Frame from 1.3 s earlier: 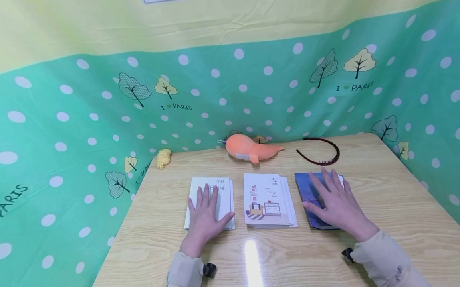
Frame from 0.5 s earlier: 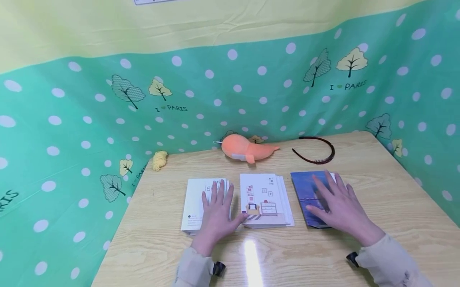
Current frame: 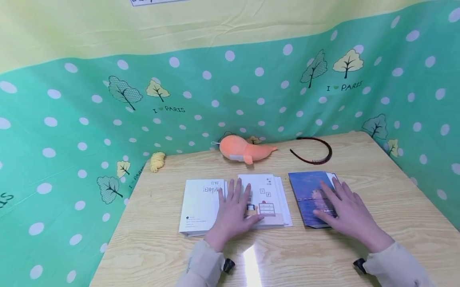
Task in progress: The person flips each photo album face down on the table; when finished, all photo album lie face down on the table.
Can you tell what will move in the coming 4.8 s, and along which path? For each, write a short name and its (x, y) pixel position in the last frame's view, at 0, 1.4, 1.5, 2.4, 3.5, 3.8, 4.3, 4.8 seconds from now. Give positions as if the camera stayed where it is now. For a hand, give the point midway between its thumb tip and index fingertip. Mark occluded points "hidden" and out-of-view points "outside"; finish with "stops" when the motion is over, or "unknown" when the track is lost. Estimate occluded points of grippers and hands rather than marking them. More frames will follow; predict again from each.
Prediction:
blue photo album with seascape cover: (316, 199) (316, 199) (316, 199) (316, 199) (324, 198) (325, 197) (323, 193) (317, 191)
left hand: (254, 202) (301, 212) (304, 213) (311, 207) (312, 210) (312, 212) (320, 210) (323, 198)
right hand: (317, 197) (341, 207) (341, 207) (345, 198) (353, 193) (355, 191) (348, 187) (336, 189)

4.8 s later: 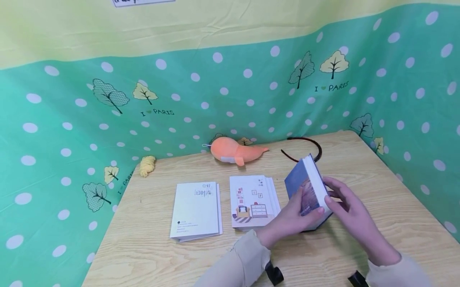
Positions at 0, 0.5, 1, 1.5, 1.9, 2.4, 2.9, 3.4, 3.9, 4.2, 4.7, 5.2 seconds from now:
left hand: (313, 197) (310, 191) (306, 193) (298, 190) (299, 194) (301, 203) (301, 210) (300, 216) (295, 211) (281, 205) (259, 205) (251, 208)
right hand: (325, 188) (318, 190) (310, 197) (311, 201) (312, 205) (314, 208) (315, 211) (313, 213) (310, 212) (301, 212) (283, 207) (270, 205)

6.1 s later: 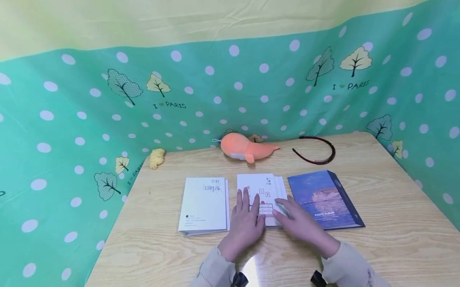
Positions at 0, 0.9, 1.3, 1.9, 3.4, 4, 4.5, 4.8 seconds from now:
right hand: (273, 206) (286, 194) (287, 192) (289, 192) (284, 197) (272, 203) (266, 212) (266, 214)

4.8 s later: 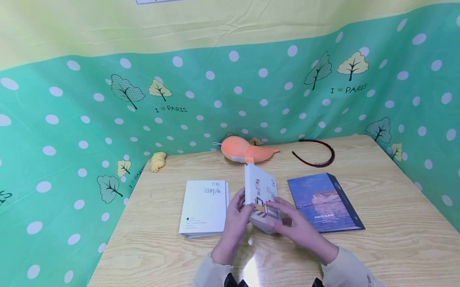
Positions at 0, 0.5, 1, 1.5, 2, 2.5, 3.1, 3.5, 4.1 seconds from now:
left hand: (248, 197) (243, 198) (247, 203) (248, 211) (249, 214) (251, 217) (250, 219) (249, 220) (247, 222)
right hand: (265, 215) (267, 216) (269, 218) (270, 222) (270, 222) (270, 224) (269, 225) (268, 225) (262, 228)

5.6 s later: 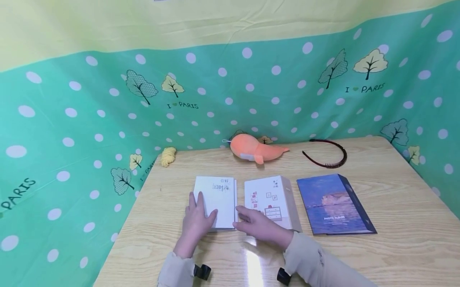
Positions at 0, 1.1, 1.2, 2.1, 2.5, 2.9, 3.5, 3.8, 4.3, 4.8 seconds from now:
white photo album with Chinese lettering: (213, 203) (213, 203) (213, 203) (211, 203) (212, 204) (212, 207) (213, 206) (213, 206) (215, 208) (219, 210)
left hand: (205, 203) (204, 202) (204, 202) (201, 203) (202, 205) (210, 207) (220, 209) stops
right hand: (232, 215) (235, 208) (236, 207) (236, 207) (236, 208) (238, 206) (233, 210) (231, 210) (228, 211) (224, 217)

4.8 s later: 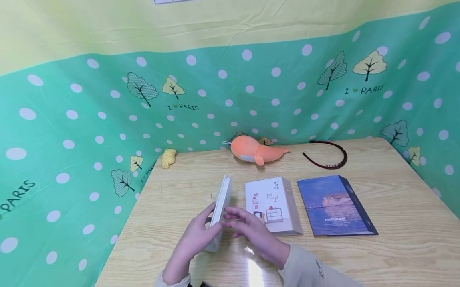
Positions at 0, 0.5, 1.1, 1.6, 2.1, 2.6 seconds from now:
left hand: (218, 213) (211, 211) (192, 205) (191, 206) (194, 211) (200, 215)
right hand: (224, 218) (222, 228) (223, 232) (225, 227) (224, 224) (224, 222)

